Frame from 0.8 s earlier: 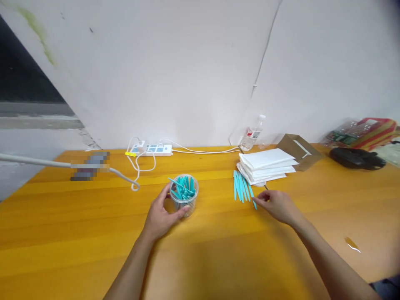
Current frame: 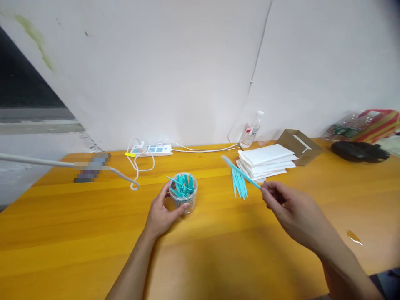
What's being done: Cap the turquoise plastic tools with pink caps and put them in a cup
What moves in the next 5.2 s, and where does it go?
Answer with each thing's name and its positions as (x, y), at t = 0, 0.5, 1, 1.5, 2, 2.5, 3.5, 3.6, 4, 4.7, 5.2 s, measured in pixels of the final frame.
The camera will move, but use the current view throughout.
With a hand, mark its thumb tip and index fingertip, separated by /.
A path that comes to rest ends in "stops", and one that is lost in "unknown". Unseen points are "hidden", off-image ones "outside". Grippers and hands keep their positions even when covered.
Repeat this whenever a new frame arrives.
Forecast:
clear plastic cup: (183, 193) (183, 193) (183, 193) (184, 191) (185, 195) (187, 196) (188, 199) (188, 199) (189, 199) (187, 200) (185, 198)
turquoise plastic tool: (244, 185) (244, 185) (244, 185) (244, 185) (251, 184) (240, 162) hidden hidden hidden hidden hidden
turquoise plastic tool: hidden hidden hidden (242, 181) (242, 181) (242, 181) (242, 181) (239, 179) (242, 179) (207, 186) hidden
left hand: (187, 203)/(177, 182) (186, 202)/(169, 175) (195, 199)/(187, 169) (197, 198)/(167, 171) (195, 202)/(172, 177) (197, 207)/(184, 184) (197, 210)/(185, 184) (198, 210)/(185, 184) (198, 210)/(186, 184) (198, 210)/(187, 185) (195, 208)/(179, 184)
right hand: (264, 195)/(263, 199) (182, 173)/(181, 161) (246, 192)/(250, 194) (246, 193)/(247, 197) (253, 191)/(254, 193) (260, 185)/(256, 185) (243, 194)/(244, 196) (243, 193)/(244, 197) (247, 190)/(247, 194) (198, 188)/(198, 191) (242, 187)/(244, 189)

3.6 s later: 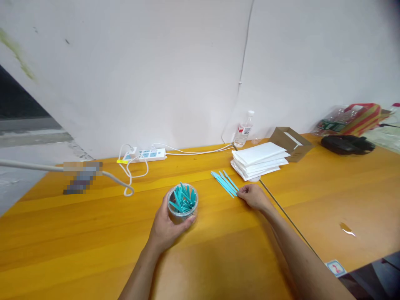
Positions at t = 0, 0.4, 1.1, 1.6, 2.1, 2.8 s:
turquoise plastic tool: (231, 181) (233, 180) (186, 196) hidden hidden hidden
turquoise plastic tool: (227, 182) (227, 182) (227, 182) (227, 182) (228, 181) (187, 191)
right hand: (238, 193)/(239, 196) (241, 189)/(242, 193) (189, 194)/(189, 196) (236, 187)/(239, 189) (239, 194)/(240, 198) (191, 185)/(195, 192)

